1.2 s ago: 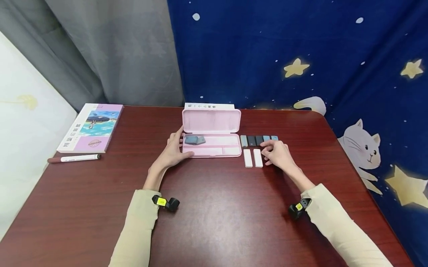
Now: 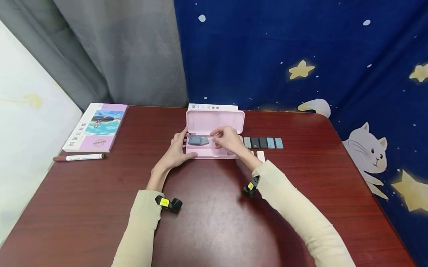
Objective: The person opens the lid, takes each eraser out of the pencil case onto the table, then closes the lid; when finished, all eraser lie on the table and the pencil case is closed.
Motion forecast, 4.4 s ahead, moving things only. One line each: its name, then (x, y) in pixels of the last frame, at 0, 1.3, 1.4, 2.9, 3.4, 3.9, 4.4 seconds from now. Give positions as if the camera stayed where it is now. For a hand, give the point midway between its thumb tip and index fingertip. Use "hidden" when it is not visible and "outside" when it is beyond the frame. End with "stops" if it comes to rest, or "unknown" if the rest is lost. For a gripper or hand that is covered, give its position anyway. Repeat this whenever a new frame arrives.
blue eraser: (195, 139) (194, 141) (194, 141) (213, 141) (222, 143) (233, 145) (240, 147)
right hand: (208, 137) (193, 139) (193, 139) (208, 136) (218, 139) (229, 141) (236, 143)

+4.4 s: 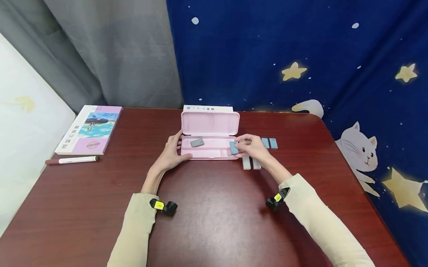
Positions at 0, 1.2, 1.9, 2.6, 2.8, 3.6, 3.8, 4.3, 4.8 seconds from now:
blue eraser: (235, 148) (265, 155) stops
right hand: (231, 143) (263, 151) (262, 152) (263, 152) (265, 151) (238, 141) (223, 139) (196, 138) (190, 140)

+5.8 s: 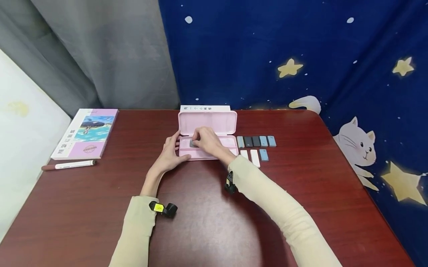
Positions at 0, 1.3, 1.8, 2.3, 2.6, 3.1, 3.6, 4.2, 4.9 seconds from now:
gray eraser: (194, 143) (211, 142) (229, 145) (246, 148) (259, 149) (273, 152) stops
right hand: (190, 142) (206, 139) (224, 141) (242, 144) (257, 145) (271, 148) (270, 151) (269, 151) (273, 148)

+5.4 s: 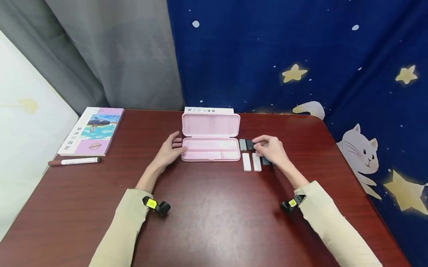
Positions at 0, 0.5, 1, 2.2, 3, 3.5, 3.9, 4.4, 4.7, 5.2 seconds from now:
left hand: (178, 140) (179, 135) (180, 136) (178, 138) (184, 142) (190, 143) (198, 149) (201, 151) (202, 151) unknown
right hand: (251, 144) (237, 135) (235, 136) (235, 134) (228, 143) (214, 149) stops

